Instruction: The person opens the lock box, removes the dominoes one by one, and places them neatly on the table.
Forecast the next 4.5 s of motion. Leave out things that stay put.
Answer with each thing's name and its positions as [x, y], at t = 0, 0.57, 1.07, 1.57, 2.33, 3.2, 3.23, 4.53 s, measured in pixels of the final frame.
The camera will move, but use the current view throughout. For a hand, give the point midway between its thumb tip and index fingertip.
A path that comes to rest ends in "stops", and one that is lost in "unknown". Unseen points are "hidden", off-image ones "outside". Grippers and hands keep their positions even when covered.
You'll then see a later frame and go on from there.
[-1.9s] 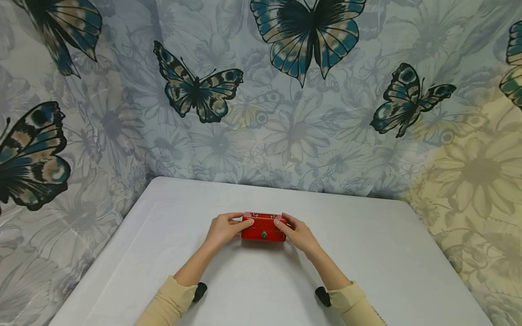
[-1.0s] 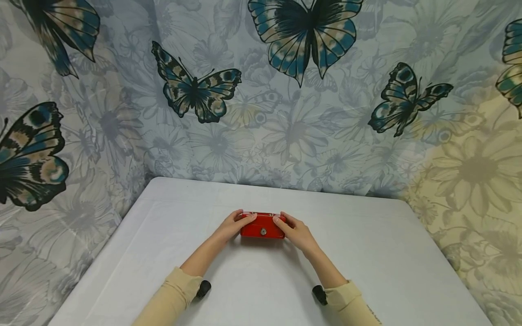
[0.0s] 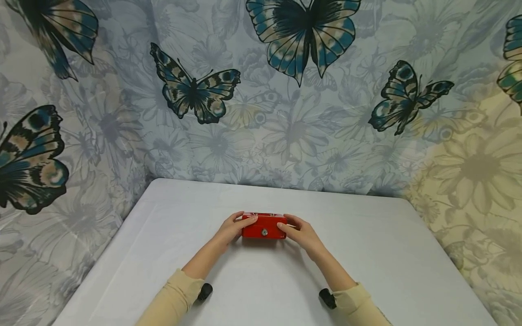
right hand: [288, 220] [296, 227] [308, 231] [309, 235] [309, 236] stops

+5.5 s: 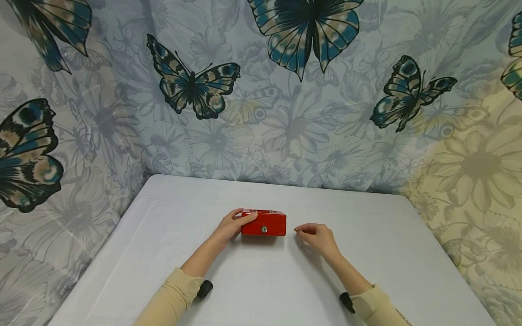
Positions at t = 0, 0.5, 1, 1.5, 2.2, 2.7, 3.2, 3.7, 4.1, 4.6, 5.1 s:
small silver keys on a ring: [297, 233] [294, 232] [293, 235] [287, 237] [277, 241] [271, 240] [269, 242] [269, 237] [268, 238] [265, 237] [263, 236]
right hand: [304, 233] [302, 231] [301, 230] [294, 234] [285, 239] [279, 240] [276, 239] [279, 238] [278, 240] [275, 239] [272, 236]

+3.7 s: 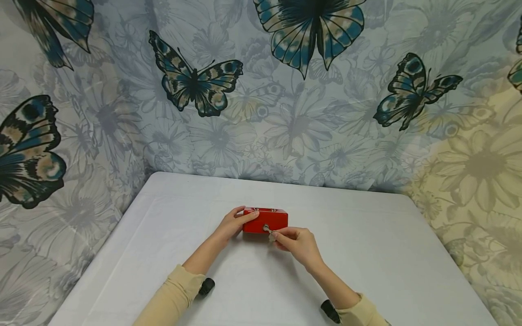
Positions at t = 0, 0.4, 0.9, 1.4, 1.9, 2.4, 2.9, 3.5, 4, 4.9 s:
small silver keys on a ring: [271, 235] [270, 236] [267, 235] [265, 234] [264, 233] [262, 231] [263, 232] [263, 230] stops

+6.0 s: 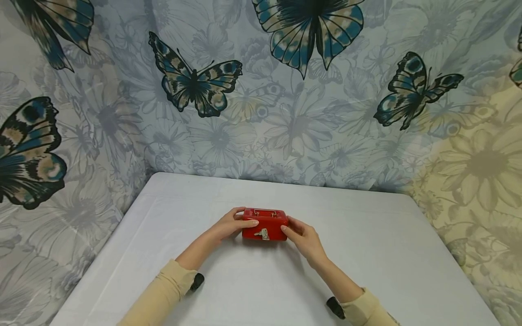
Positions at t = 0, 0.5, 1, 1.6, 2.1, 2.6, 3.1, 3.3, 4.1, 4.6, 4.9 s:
red metal lock box: [264, 225] [264, 229] [264, 233] stops
small silver keys on a ring: [263, 234] [263, 245] [262, 255] stops
left hand: [258, 215] [257, 222] [258, 230] [258, 233] stops
right hand: [292, 223] [291, 231] [290, 238] [290, 241] [287, 236] [283, 235] [282, 236] [282, 236] [283, 235] [283, 231] [284, 226]

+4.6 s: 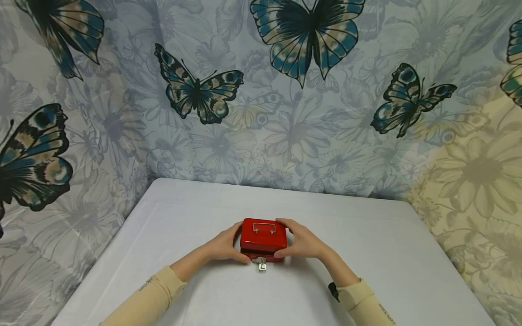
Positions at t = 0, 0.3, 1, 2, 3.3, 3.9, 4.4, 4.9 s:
right hand: [282, 237] [283, 232] [285, 218] [289, 209] [293, 215] [292, 225] [277, 231] [264, 243]

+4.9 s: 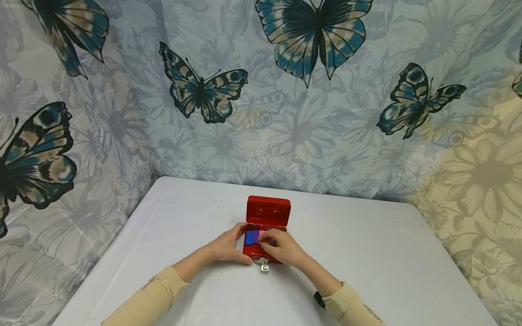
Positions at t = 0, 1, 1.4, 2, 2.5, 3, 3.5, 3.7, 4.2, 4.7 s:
right hand: [267, 244] [255, 247] [254, 250] [254, 253] [255, 251] [256, 246] stops

